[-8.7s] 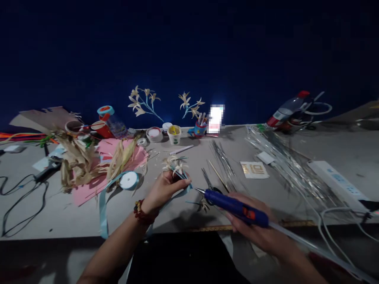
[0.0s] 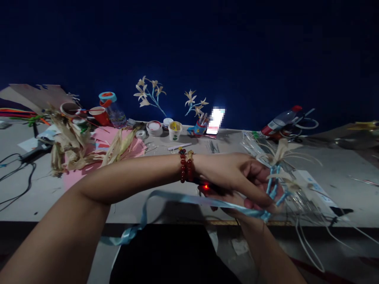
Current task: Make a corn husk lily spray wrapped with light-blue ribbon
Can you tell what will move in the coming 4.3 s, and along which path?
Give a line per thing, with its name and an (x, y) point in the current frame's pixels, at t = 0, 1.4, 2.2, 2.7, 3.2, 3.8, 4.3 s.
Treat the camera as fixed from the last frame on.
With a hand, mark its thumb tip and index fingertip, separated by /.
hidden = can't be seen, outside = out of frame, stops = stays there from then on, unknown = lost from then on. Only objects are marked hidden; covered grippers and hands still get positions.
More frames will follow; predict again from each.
corn husk lily spray with blue stem: (278, 172) (219, 151) (177, 159) stops
blue hot glue gun: hidden (210, 171) (232, 188) (225, 188) (224, 194) (221, 202) (219, 202)
light-blue ribbon length: (204, 201) (201, 200) (167, 187) (166, 188) stops
left hand: (279, 227)/(271, 208) (226, 195)/(216, 192) (186, 170)/(185, 170) stops

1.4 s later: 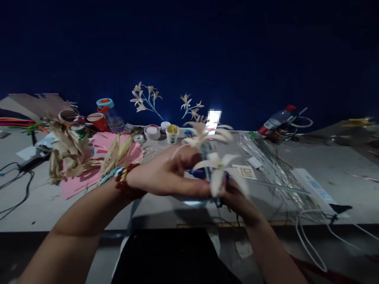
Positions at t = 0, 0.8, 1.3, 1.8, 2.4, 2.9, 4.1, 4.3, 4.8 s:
corn husk lily spray with blue stem: (210, 154) (174, 162) (174, 163) (174, 162) (173, 162) (173, 162) (169, 165) (174, 164) (174, 166)
blue hot glue gun: (204, 173) (226, 189) (220, 190) (219, 195) (216, 204) (214, 204) (242, 179) (247, 180) (247, 180)
light-blue ribbon length: (194, 202) (164, 190) (163, 191) (163, 193) (162, 193) (162, 193) (163, 196) (169, 194) (176, 196)
left hand: (218, 197)/(208, 194) (183, 173)/(182, 173) (186, 173)/(184, 174) (187, 173)/(185, 175) (186, 173)/(184, 174) (185, 173)/(184, 173) (180, 178)/(180, 178) (186, 176)/(185, 177) (189, 174)/(190, 174)
right hand: (207, 181)/(211, 194) (217, 197)/(226, 219) (215, 199)/(220, 217) unknown

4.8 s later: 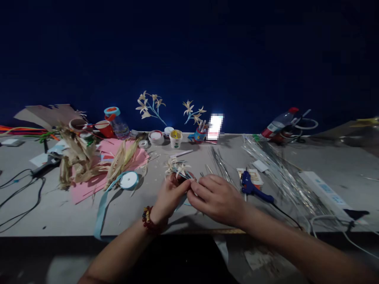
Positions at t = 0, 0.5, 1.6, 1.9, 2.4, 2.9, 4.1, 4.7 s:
corn husk lily spray with blue stem: (179, 170) (182, 172) (184, 175) (183, 177) (178, 183) (177, 182) (177, 179) (154, 161)
light-blue ribbon length: (182, 200) (188, 211) (196, 212) (202, 212) (201, 212) (202, 211) (201, 207) (188, 202)
left hand: (195, 179)/(195, 179) (199, 181)/(198, 184) (202, 188)/(201, 193) (202, 192)/(202, 195) (198, 195)/(200, 198) (194, 195)/(196, 197) (195, 189)/(196, 193) (172, 169)/(172, 170)
right hand: (193, 195)/(191, 195) (207, 201)/(202, 200) (216, 189)/(219, 191) (205, 189)/(212, 189) (199, 191)/(206, 192) (197, 191)/(205, 195) unknown

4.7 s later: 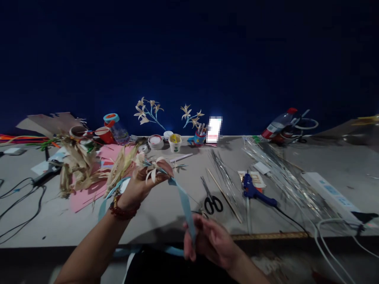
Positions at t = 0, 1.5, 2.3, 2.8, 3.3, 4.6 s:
corn husk lily spray with blue stem: (152, 168) (172, 182) (166, 179) (166, 180) hidden (177, 180)
light-blue ribbon length: (187, 209) (193, 218) (180, 206) (187, 200) (190, 202) (170, 225)
left hand: (169, 175)/(170, 177) (191, 181)/(192, 182) (186, 176)/(185, 179) (185, 178)/(186, 180) unknown

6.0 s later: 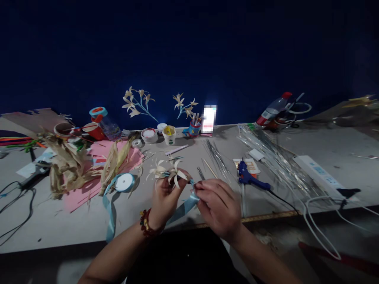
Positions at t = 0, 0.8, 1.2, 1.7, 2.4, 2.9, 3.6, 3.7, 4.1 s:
corn husk lily spray with blue stem: (172, 172) (176, 177) (177, 176) (177, 175) (175, 181) (175, 174) (174, 158) (172, 160) (168, 153)
light-blue ribbon length: (184, 208) (192, 209) (192, 214) (189, 213) (187, 213) (184, 211) (176, 193) (176, 198) (176, 198)
left hand: (186, 178)/(190, 179) (193, 187)/(193, 192) (192, 190)/(192, 193) (191, 191)/(191, 194) (190, 196)/(188, 201) (185, 193)/(187, 196) (185, 171)/(183, 165) (185, 172)/(182, 169) (182, 173)/(184, 171)
right hand: (200, 196)/(193, 196) (199, 189)/(207, 190) (197, 192)/(204, 192) (196, 192)/(201, 188) (190, 202)/(193, 197) (190, 202)/(185, 196) (192, 176)/(188, 174) (192, 177)/(186, 174) (190, 179)/(188, 179)

